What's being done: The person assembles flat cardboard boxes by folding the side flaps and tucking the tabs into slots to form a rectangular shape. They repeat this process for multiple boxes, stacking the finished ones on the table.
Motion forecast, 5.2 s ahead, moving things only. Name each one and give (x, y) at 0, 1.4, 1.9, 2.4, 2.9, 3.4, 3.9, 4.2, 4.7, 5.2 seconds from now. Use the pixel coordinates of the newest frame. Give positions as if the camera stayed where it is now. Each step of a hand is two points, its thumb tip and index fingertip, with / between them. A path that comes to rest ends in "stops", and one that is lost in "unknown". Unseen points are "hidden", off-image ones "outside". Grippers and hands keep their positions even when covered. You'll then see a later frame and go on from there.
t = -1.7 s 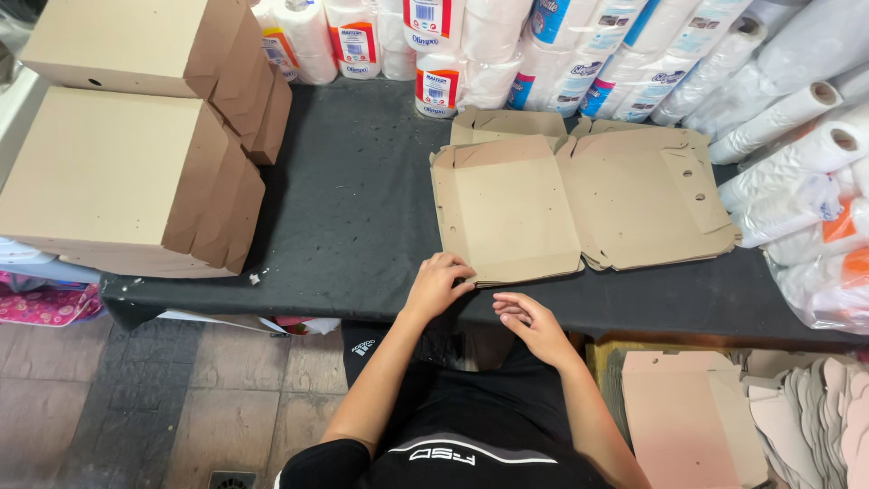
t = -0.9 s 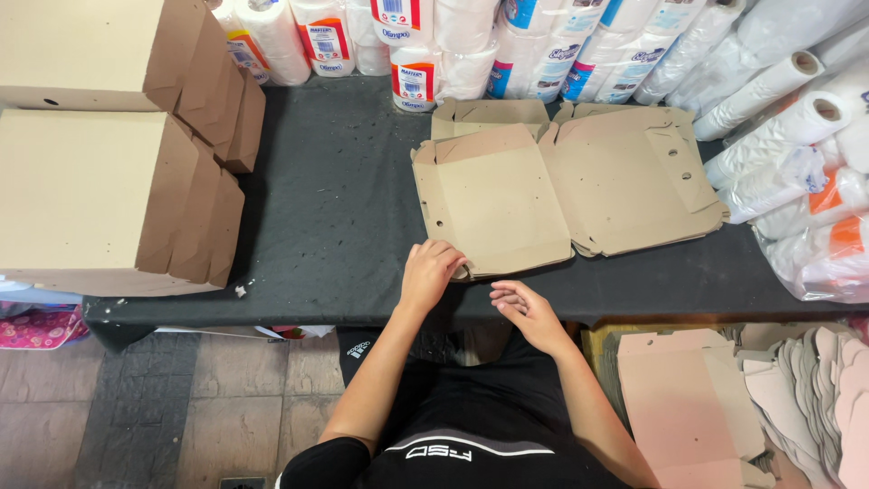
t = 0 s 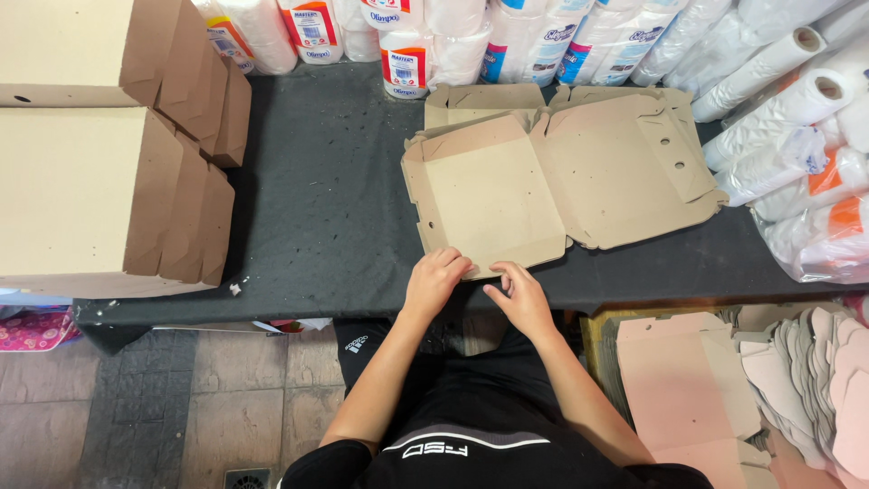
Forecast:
left hand: (473, 264)/(465, 268) (451, 266)/(448, 262) (461, 269)/(448, 253) (454, 273)/(454, 258) (464, 275)/(468, 265) (465, 273)/(467, 270) (459, 276)/(464, 271) (434, 267)/(426, 245) (418, 259)/(414, 259) (456, 267)/(450, 256)
right hand: (487, 289)/(493, 269) (465, 280)/(465, 265) (466, 272)/(465, 262) (468, 263)/(466, 259) (474, 257)/(472, 255) (478, 263)/(472, 253) (476, 254)/(471, 249) (470, 261)/(464, 254) (466, 265)/(458, 256) (467, 263)/(456, 254)

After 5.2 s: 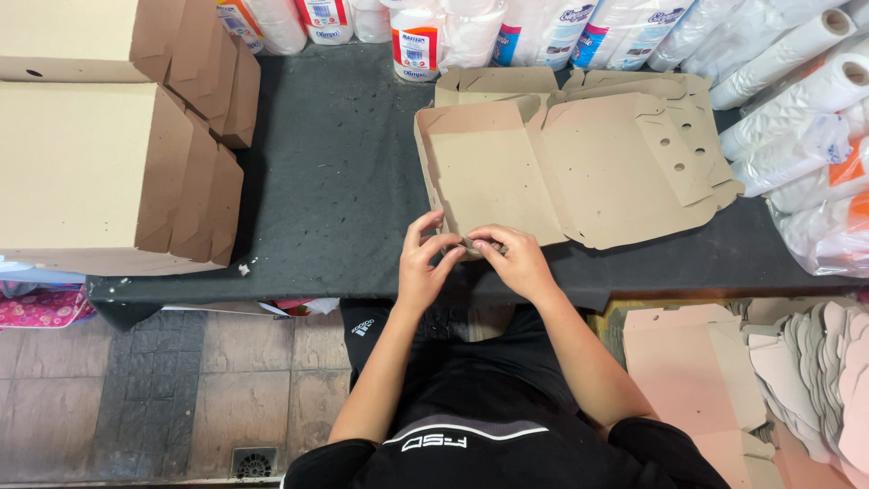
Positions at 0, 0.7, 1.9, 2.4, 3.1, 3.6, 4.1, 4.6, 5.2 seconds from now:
brown cardboard pizza box: (557, 171) (556, 168) (558, 175) (541, 197) (538, 200) (538, 199) (535, 198) (540, 181) (542, 168)
left hand: (466, 248)/(460, 237) (454, 238)/(446, 238) (463, 245)/(454, 243) (414, 209)/(390, 188) (389, 211)/(400, 210) (397, 212)/(399, 206) (393, 210)/(394, 208) (389, 219)/(391, 206) (453, 251)/(435, 222)
right hand: (477, 244)/(466, 235) (500, 247)/(494, 229) (497, 256)/(490, 249) (506, 298)/(501, 297) (503, 299)/(499, 298) (502, 299)/(497, 298) (501, 297)/(496, 296) (496, 268)/(491, 265) (528, 248)/(530, 234)

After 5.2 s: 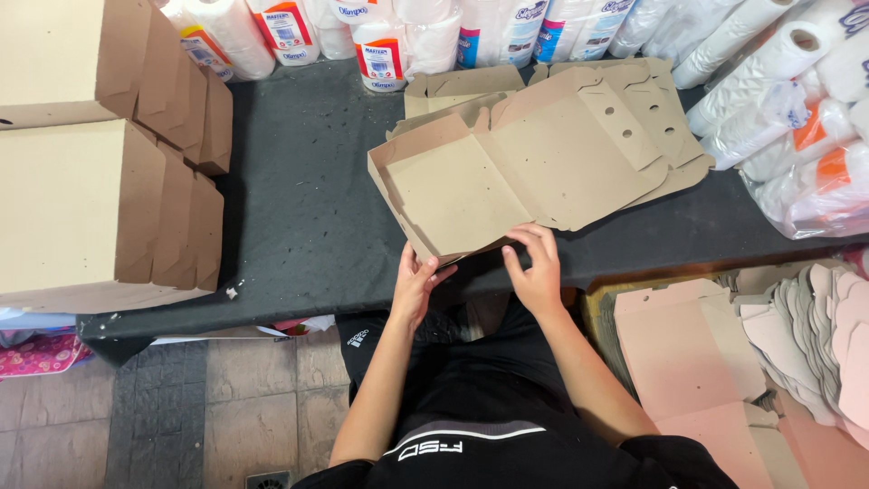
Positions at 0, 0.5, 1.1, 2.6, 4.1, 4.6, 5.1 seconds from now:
brown cardboard pizza box: (512, 167) (520, 164) (510, 157) (437, 176) (456, 171) (448, 173) (435, 168)
left hand: (435, 257)/(417, 230) (470, 255)/(433, 211) (479, 250)/(440, 207) (451, 209)/(429, 204) (477, 240)/(445, 219) (471, 236)/(440, 214) (401, 218)/(390, 197)
right hand: (507, 246)/(507, 233) (566, 243)/(597, 221) (561, 220)/(564, 213) (486, 239)/(482, 224) (488, 238)/(479, 236) (482, 248)/(471, 242) (519, 230)/(509, 221)

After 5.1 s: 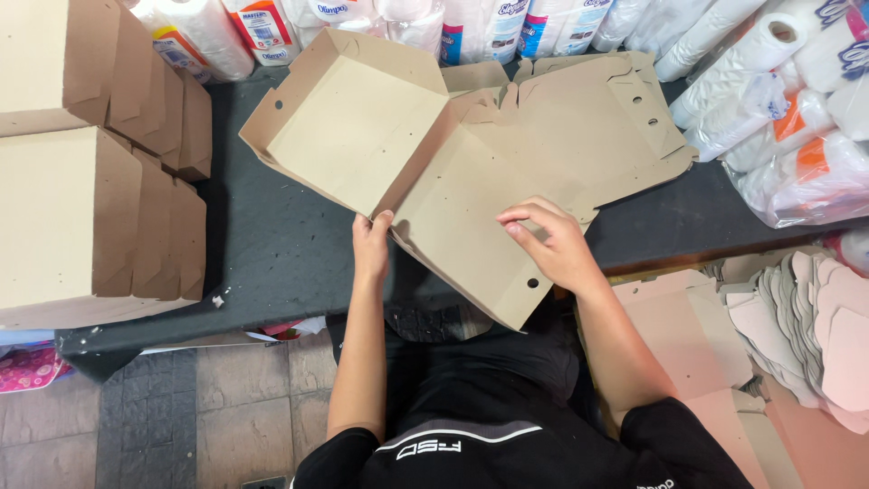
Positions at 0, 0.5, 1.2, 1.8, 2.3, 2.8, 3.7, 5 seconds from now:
brown cardboard pizza box: (421, 166) (426, 189) (441, 217) (443, 221) (444, 224) (445, 223) (437, 220) (475, 167)
left hand: (388, 218)/(376, 196) (363, 213)/(365, 191) (371, 211)/(370, 202) (368, 209)/(369, 195) (365, 210)/(362, 206) (381, 209)/(379, 203) (363, 211)/(368, 206) (401, 241)/(382, 197)
right hand: (507, 227)/(497, 218) (548, 156)/(540, 141) (510, 192)/(500, 186) (509, 212)/(495, 195) (510, 235)/(490, 207) (509, 216)/(497, 213) (504, 235)/(491, 215) (557, 192)/(546, 181)

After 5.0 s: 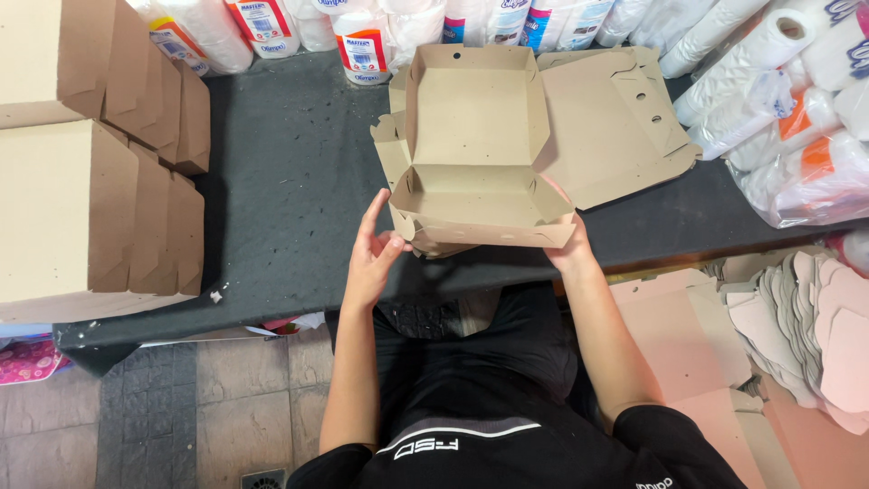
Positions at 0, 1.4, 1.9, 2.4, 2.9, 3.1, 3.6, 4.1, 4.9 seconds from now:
brown cardboard pizza box: (475, 163) (487, 158) stops
left hand: (400, 238)/(382, 193) (415, 219)/(394, 204) (438, 234)/(438, 219) (431, 234)/(429, 218) (430, 234)/(428, 220) (437, 233)/(435, 219) (449, 239)/(448, 229) (454, 240)/(456, 233) (461, 238)/(462, 226)
right hand: (558, 189)/(547, 178) (610, 199)/(608, 204) (608, 206)/(608, 212) (605, 204)/(607, 216) (603, 205)/(604, 214) (582, 206)/(592, 214) (563, 224)/(573, 196) (577, 215)/(580, 192) (584, 214)/(582, 194)

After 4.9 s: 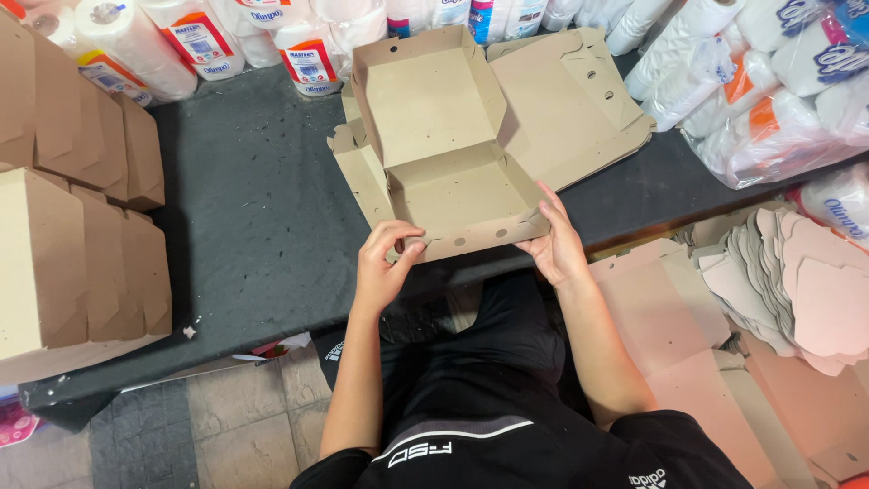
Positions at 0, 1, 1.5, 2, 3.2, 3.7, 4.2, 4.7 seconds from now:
brown cardboard pizza box: (443, 152) (448, 220) (436, 213) (429, 204) (326, 223) (242, 264) (76, 300) outside
left hand: (424, 242)/(423, 230) (395, 239)/(368, 196) (392, 223)/(366, 197) (392, 233)/(357, 205) (283, 275)/(263, 252) (219, 369)/(213, 329) (145, 402)/(94, 386) outside
right hand: (545, 202)/(542, 182) (551, 222)/(538, 193) (504, 226)/(510, 196) (494, 224)/(494, 208) (422, 251)/(421, 192) (333, 255)/(305, 271) (291, 310)/(261, 309) (300, 346)/(263, 335)

